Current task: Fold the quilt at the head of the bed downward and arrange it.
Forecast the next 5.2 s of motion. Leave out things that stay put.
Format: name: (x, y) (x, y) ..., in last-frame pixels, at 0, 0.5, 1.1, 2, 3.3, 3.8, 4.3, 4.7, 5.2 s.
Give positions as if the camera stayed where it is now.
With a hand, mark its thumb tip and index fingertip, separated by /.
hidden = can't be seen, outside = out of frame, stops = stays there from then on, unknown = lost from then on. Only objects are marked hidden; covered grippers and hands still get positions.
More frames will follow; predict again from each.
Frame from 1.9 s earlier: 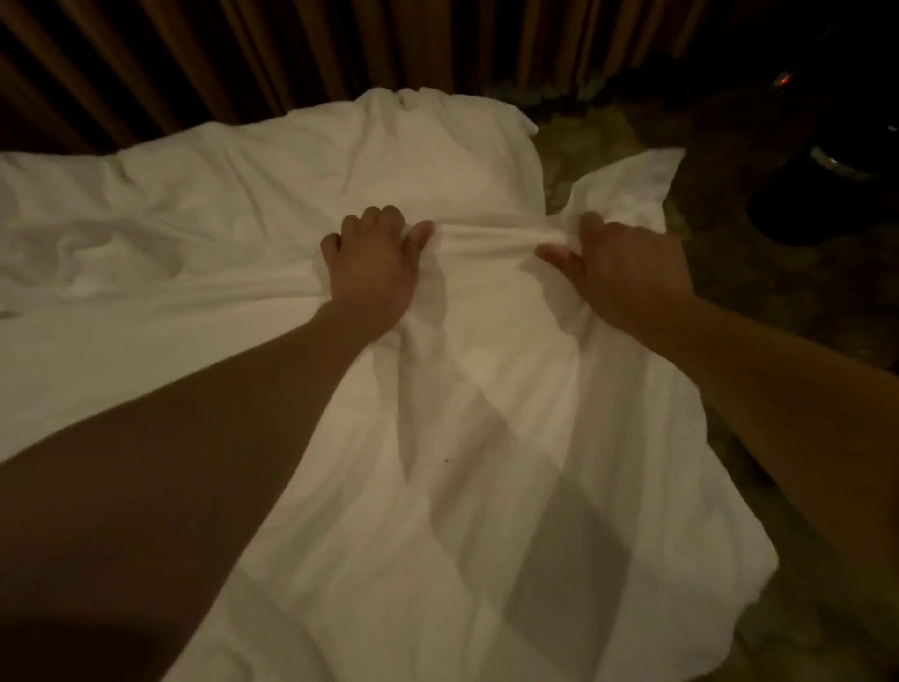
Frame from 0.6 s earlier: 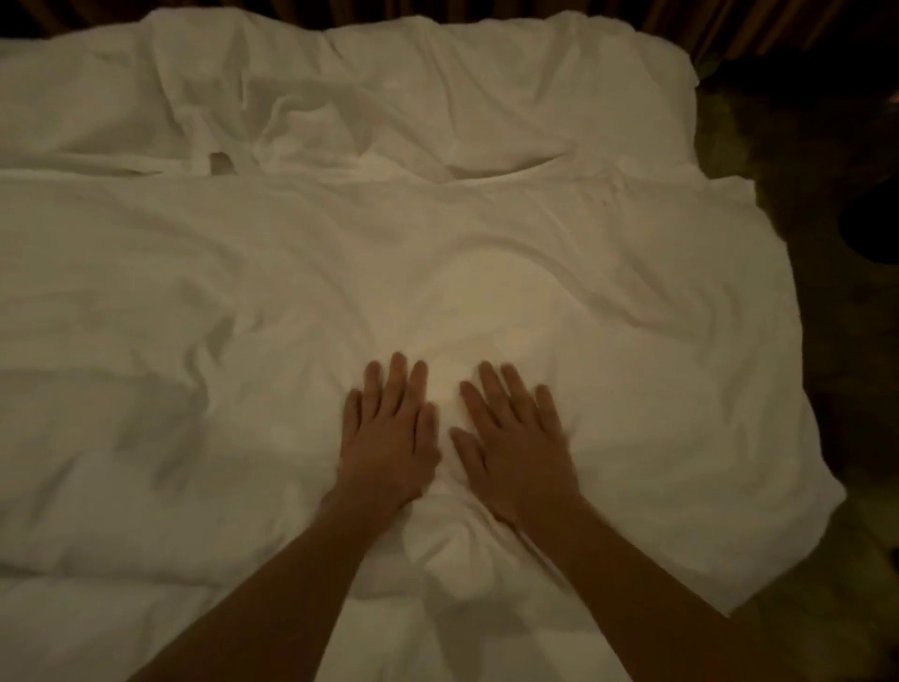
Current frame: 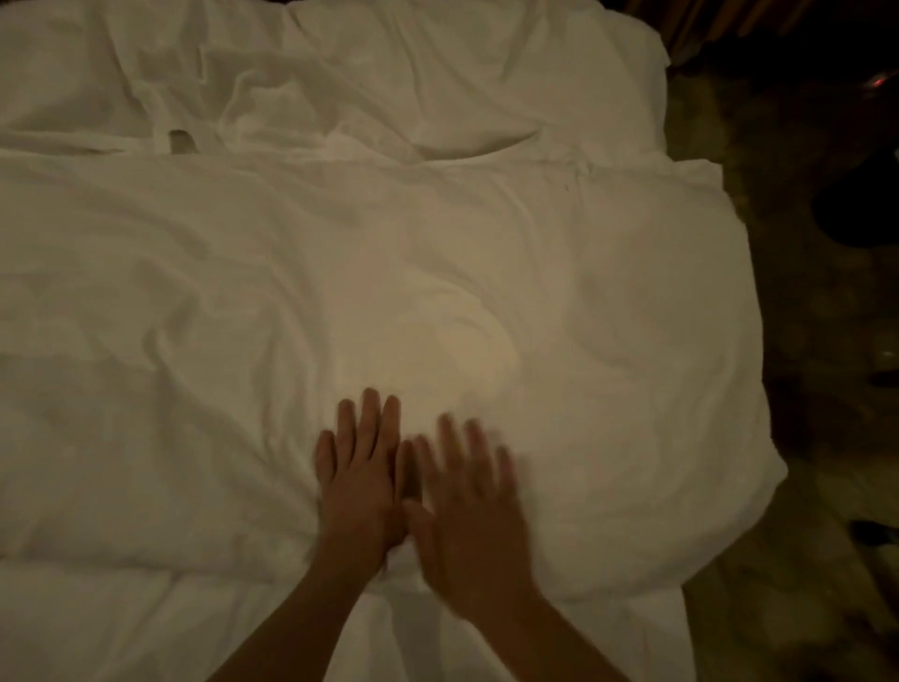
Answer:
white quilt: (309, 302) (310, 296) (404, 218) (381, 189) (220, 96) (132, 455) (202, 420) (259, 382) (462, 288)
left hand: (404, 447)/(391, 400) (393, 439)/(371, 385) (541, 224)/(530, 184) (405, 61)/(323, 123) unknown
right hand: (420, 494)/(428, 437) (663, 465)/(692, 425) (579, 237)/(591, 202) (475, 122)/(529, 100) unknown

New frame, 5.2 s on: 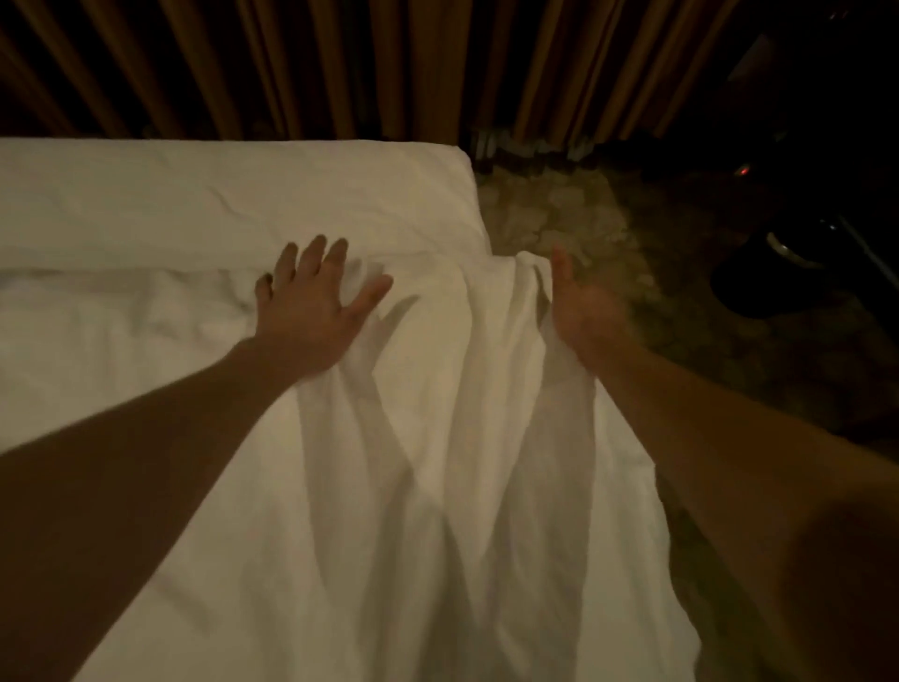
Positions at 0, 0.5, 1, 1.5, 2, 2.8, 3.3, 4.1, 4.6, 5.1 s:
white quilt: (309, 464) (346, 412) (336, 433) (348, 502) (343, 570) (47, 626) outside outside outside outside
left hand: (382, 278)/(336, 239) (379, 202)/(334, 240) (366, 278)/(334, 250) (433, 367)/(394, 320) (470, 409)/(424, 352) (240, 630)/(216, 539) (202, 657)/(202, 563) outside outside outside
right hand: (563, 245)/(591, 273) (595, 222)/(603, 269) (632, 257)/(661, 268) (664, 397)/(655, 406) (693, 447)/(755, 441) (569, 602)/(595, 523) (352, 678)/(389, 573) outside outside outside

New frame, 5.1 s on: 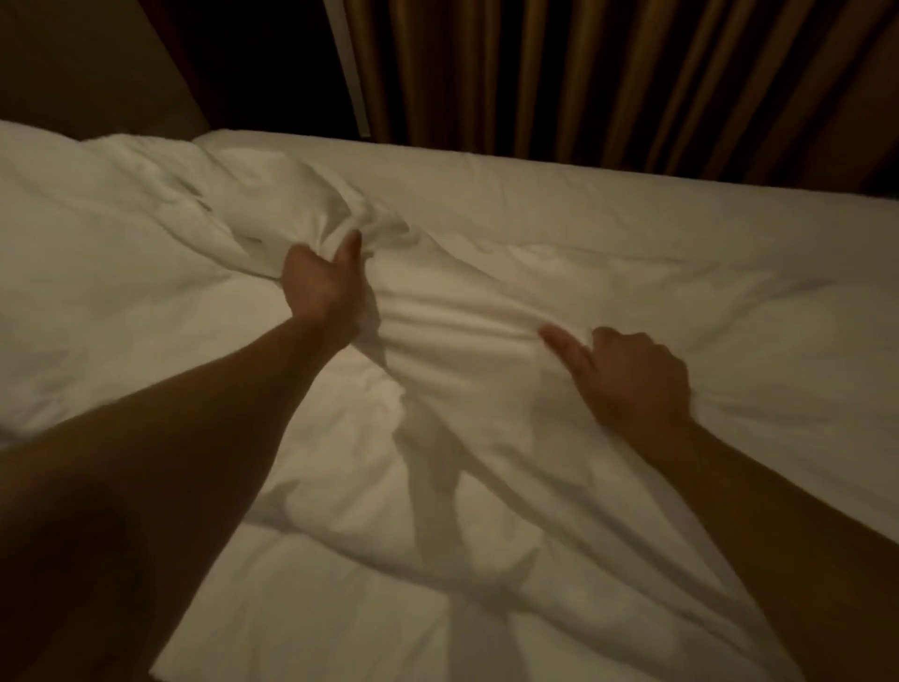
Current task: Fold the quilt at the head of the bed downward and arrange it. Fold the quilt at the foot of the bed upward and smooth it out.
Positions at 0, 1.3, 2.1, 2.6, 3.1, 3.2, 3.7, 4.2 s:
white quilt: (421, 380) (468, 414) (682, 410) (496, 379) (186, 288) (179, 296) (204, 301) (182, 300)
left hand: (352, 228)/(320, 252) (446, 376)/(433, 346) (661, 349)/(657, 316) (479, 286)/(473, 264) (160, 214)/(128, 236) (150, 202)/(139, 245) (187, 197)/(196, 236) (179, 205)/(213, 248)
right hand: (547, 331)/(597, 354) (577, 475)/(605, 439) (813, 402)/(817, 369) (696, 353)/(740, 358) (153, 247)/(229, 229) (145, 267)/(231, 252) (228, 260)/(299, 268) (186, 254)/(268, 251)

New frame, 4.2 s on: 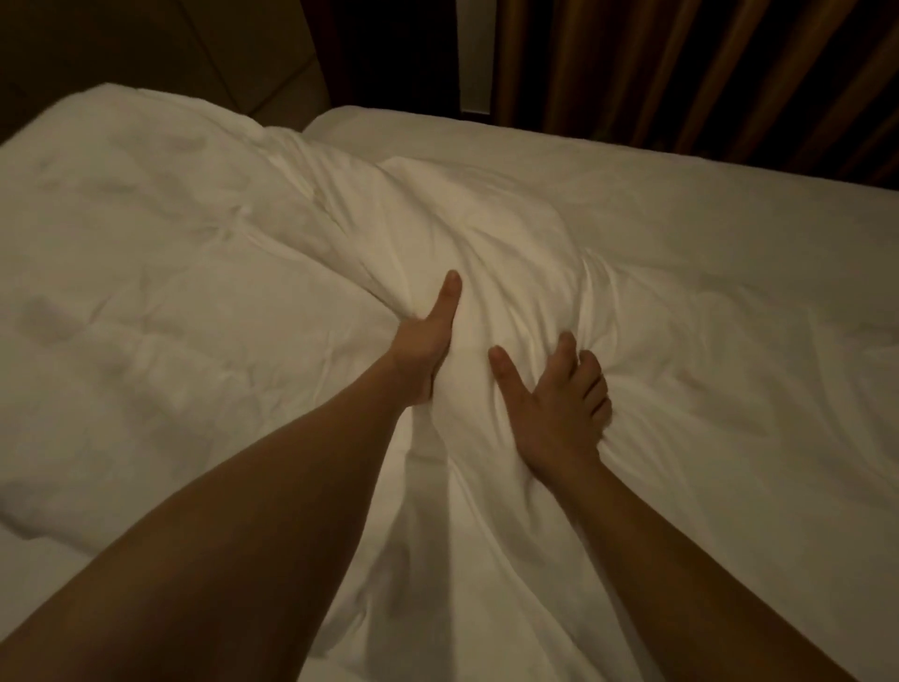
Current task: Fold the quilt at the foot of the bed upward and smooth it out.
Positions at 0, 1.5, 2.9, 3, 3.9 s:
white quilt: (449, 408) (372, 580) (306, 139) (343, 208) (197, 17)
left hand: (464, 265)/(454, 311) (73, 75)/(125, 224) unknown
right hand: (494, 355)/(566, 331) (338, 481)/(443, 481) outside outside outside

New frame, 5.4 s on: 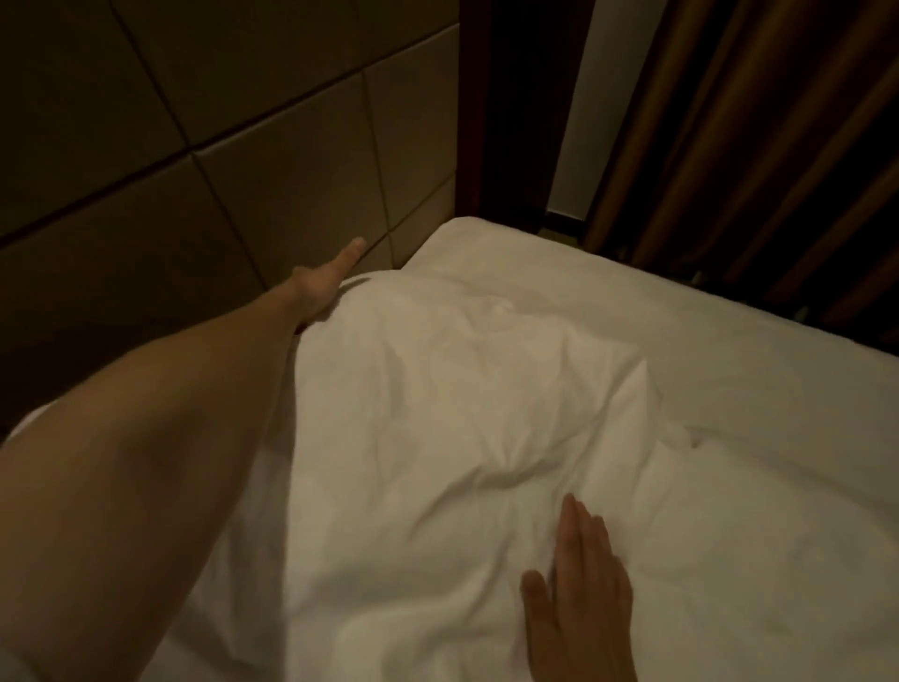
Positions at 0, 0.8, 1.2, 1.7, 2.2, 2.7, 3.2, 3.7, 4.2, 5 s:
white quilt: (478, 520) (368, 486) (412, 517) (500, 534) (534, 586) (542, 640) outside outside outside outside
left hand: (371, 240)/(309, 278) (262, 228)/(158, 207) (447, 255)/(445, 213) (432, 375)/(415, 333) (540, 442)/(536, 390) (521, 612)/(514, 532) (526, 606)/(495, 508) outside outside outside
right hand: (522, 546)/(554, 503) (444, 458)/(482, 380) (426, 434)/(448, 374) (668, 511)/(688, 469) (549, 538)/(568, 486) outside outside outside outside unknown

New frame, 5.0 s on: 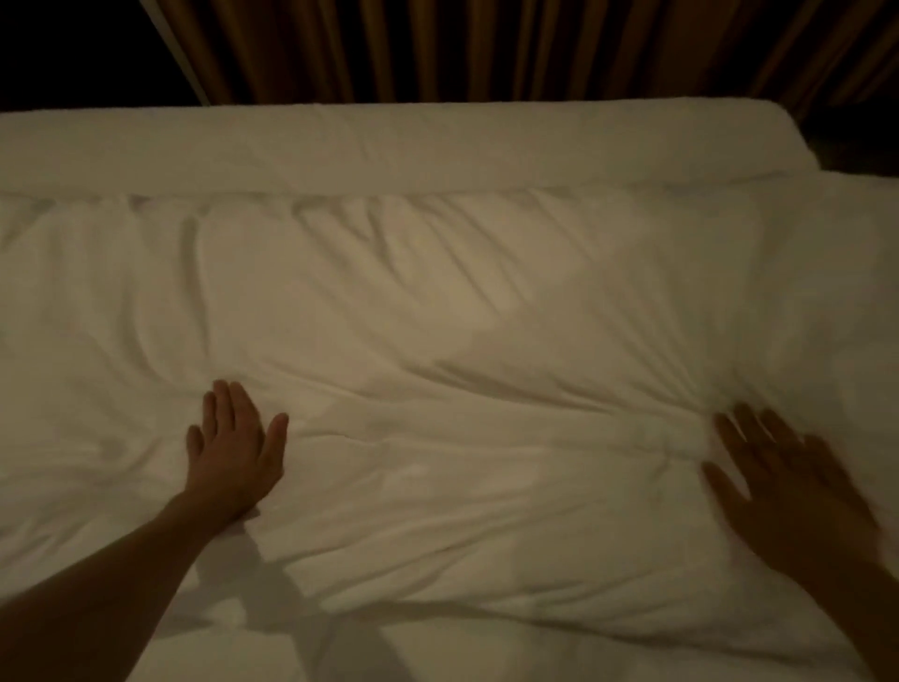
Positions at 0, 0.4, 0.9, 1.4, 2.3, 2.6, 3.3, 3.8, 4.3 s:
white quilt: (435, 401) (476, 402) (471, 379) (574, 368) (769, 342) (729, 362) (771, 415) (741, 420) (335, 380)
left hand: (279, 416)/(232, 391) (423, 289)/(407, 243) (432, 315)/(408, 278) (601, 264)/(580, 230) (816, 246)/(793, 208) (776, 274)/(755, 238) (845, 384)/(800, 338) (806, 454)/(750, 401) outside
right hand: (715, 471)/(734, 429) (514, 354)/(519, 304) (705, 362)/(725, 330) (639, 282)/(637, 248) (872, 223)/(866, 184) outside outside/(881, 368) outside outside

